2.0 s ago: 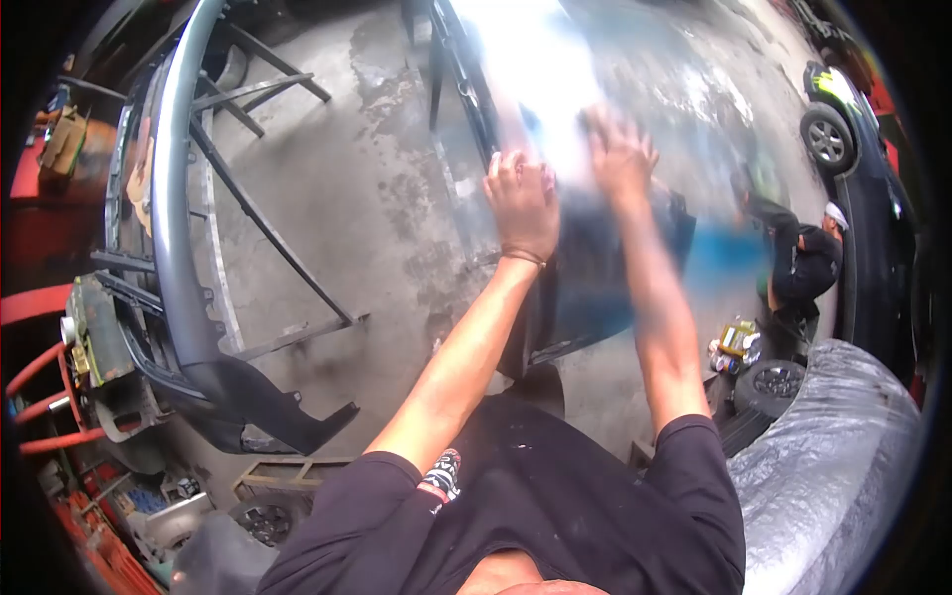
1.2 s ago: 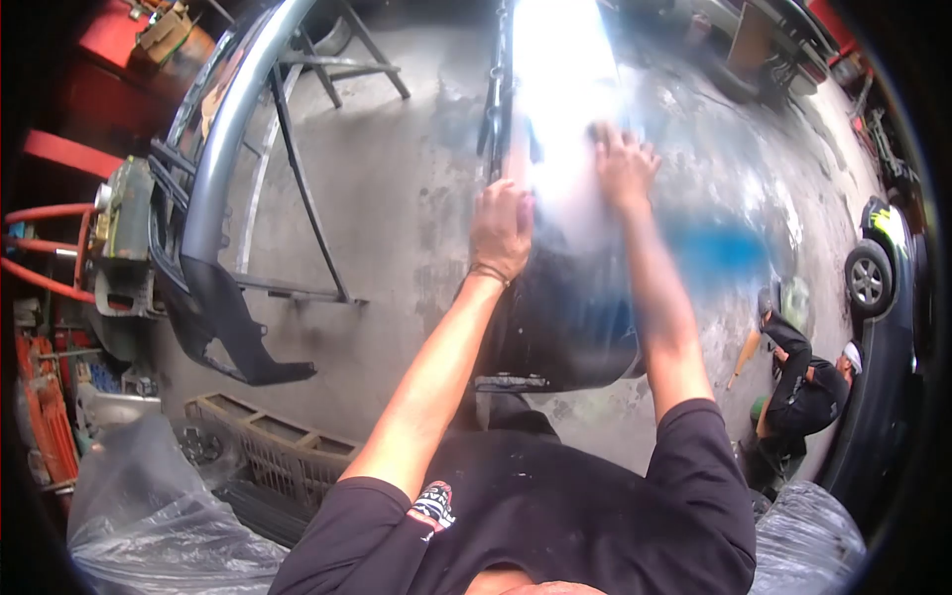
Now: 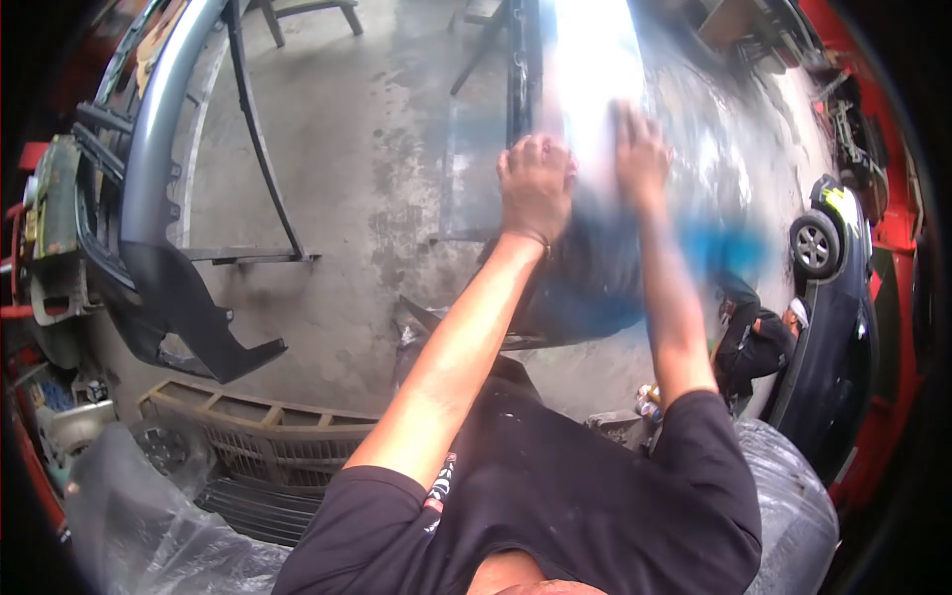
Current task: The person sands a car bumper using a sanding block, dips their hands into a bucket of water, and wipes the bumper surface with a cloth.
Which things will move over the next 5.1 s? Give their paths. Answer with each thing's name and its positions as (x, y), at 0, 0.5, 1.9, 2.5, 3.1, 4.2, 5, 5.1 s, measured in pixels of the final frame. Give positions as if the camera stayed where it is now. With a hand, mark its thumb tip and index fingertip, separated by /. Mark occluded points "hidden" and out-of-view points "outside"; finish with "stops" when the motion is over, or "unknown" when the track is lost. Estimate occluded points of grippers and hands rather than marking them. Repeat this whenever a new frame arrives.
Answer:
rectangular sanding block: (626, 125) (622, 132) (568, 79) (574, 53) (577, 73) (596, 130) (599, 130) (618, 92)
right hand: (623, 125)/(626, 105) (616, 130)/(623, 111) (571, 77)/(578, 68) (567, 43)/(571, 49) (580, 66)/(586, 59) (587, 135)/(592, 112) (593, 137)/(594, 114) (612, 92)/(621, 78)

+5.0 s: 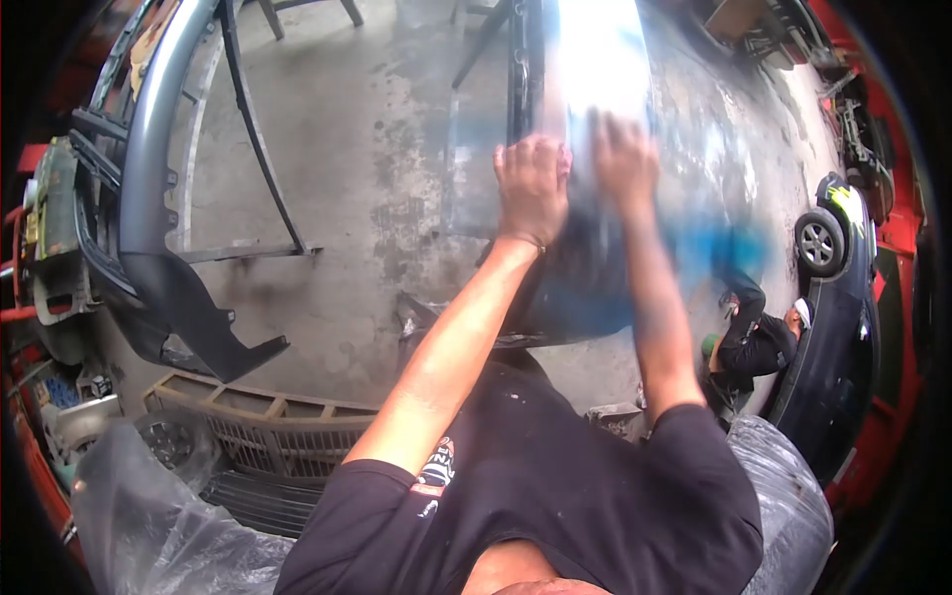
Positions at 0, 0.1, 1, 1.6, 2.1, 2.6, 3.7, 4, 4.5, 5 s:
rectangular sanding block: (602, 131) (622, 92) (626, 212) (658, 290) (637, 286) (636, 289) (647, 314) (634, 338) (580, 366) (638, 401)
pink cloth: (562, 162) (562, 163) (565, 177) (626, 282) (610, 283) (613, 291) (637, 337) (644, 352) (594, 359) (647, 383)
left hand: (565, 161)/(560, 143) (564, 159)/(558, 141) (573, 169)/(564, 152) (635, 213)/(633, 156) (624, 230)/(633, 171) (658, 179)/(647, 129) (629, 306)/(632, 300) (637, 338)/(640, 322) (580, 382)/(577, 344) (645, 418)/(636, 379)
right hand: (595, 138)/(597, 115) (616, 91)/(626, 76) (620, 223)/(635, 202) (662, 306)/(648, 276) (643, 300)/(634, 275) (649, 298)/(632, 280) (643, 335)/(659, 316) (645, 383)/(649, 363) (707, 450)/(707, 445) (761, 514)/(757, 519)

